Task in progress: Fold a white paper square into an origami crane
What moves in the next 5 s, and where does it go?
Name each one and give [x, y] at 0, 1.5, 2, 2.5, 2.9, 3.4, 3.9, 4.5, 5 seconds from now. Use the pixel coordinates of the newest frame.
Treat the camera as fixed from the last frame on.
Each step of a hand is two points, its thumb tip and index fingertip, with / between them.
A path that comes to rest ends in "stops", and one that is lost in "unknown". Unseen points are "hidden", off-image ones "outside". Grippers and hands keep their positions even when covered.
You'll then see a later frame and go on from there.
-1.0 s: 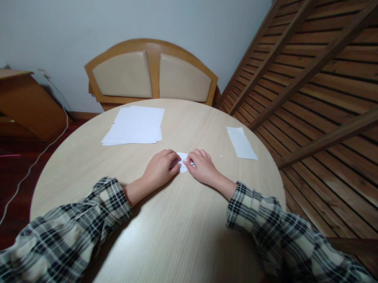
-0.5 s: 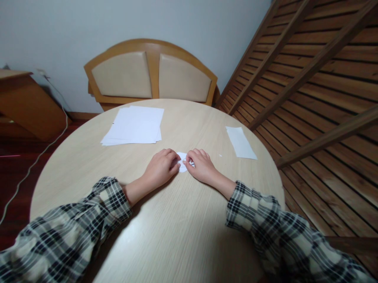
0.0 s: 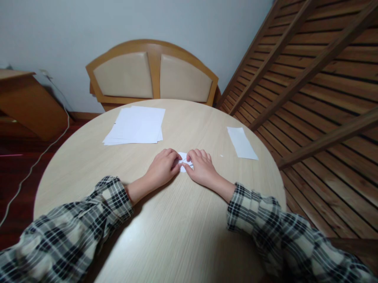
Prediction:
folded white origami paper: [183, 162] [183, 163] [181, 163] [183, 163] [184, 163] [184, 163] [182, 162] [186, 165] [181, 154]
left hand: [180, 164]/[180, 161] [173, 166]/[182, 162] [172, 169]/[183, 163] [180, 165]/[181, 160] [180, 166]/[181, 160] [177, 166]/[182, 159] [177, 166]/[176, 154] [180, 170]/[180, 157] [174, 155]/[177, 152]
right hand: [184, 162]/[188, 161] [184, 162]/[185, 157] [184, 163]/[185, 157] [184, 162]/[185, 157] [186, 162]/[184, 157] [195, 158]/[186, 157] [186, 156]/[186, 154] [187, 161]/[187, 153] [190, 158]/[182, 159]

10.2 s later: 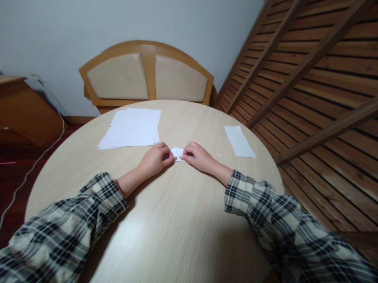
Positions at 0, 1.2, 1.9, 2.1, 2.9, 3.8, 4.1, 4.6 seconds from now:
left hand: [175, 158]/[170, 160] [174, 158]/[170, 159] [173, 158]/[176, 157] [174, 158]/[177, 158] [176, 160]/[177, 158] [163, 163]/[176, 162] [168, 160]/[175, 162] [172, 158]/[174, 158]

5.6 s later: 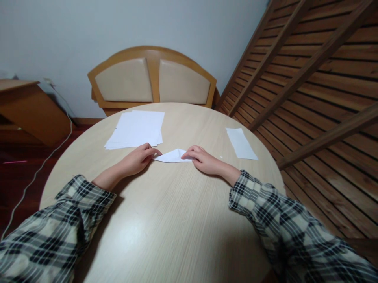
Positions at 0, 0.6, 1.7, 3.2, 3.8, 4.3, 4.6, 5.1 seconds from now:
left hand: [152, 156]/[160, 155] [183, 174]/[183, 160] [168, 165]/[178, 163] [176, 165]/[172, 168] [175, 165]/[172, 166] [174, 165]/[173, 163] [173, 165]/[175, 162] [174, 165]/[176, 163]
right hand: [195, 160]/[182, 159] [190, 156]/[181, 156] [186, 167]/[182, 163] [182, 163]/[185, 166] stops

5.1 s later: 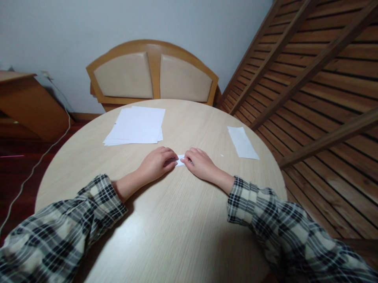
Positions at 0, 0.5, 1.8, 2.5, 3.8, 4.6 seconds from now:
right hand: [183, 159]/[185, 162] [182, 159]/[185, 162] [182, 159]/[185, 162] [187, 159]/[183, 158] [180, 167]/[179, 155] [176, 175]/[178, 155]

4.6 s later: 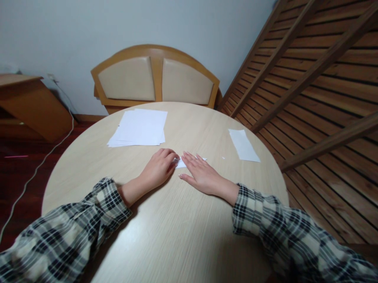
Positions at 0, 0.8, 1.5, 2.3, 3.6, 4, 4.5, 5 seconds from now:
folded white origami paper: [181, 163] [180, 162] [183, 153] [183, 153] [182, 152] [182, 151] [183, 147] [185, 144]
left hand: [176, 164]/[179, 159] [179, 166]/[176, 157] [178, 162]/[174, 155] [188, 159]/[185, 154] [184, 154]/[184, 158] [183, 153]/[185, 158] [184, 153]/[189, 154] [183, 145]/[185, 155]
right hand: [179, 177]/[180, 157] [183, 170]/[180, 157] [194, 156]/[190, 143] [187, 152]/[191, 149] [185, 152]/[187, 156] stops

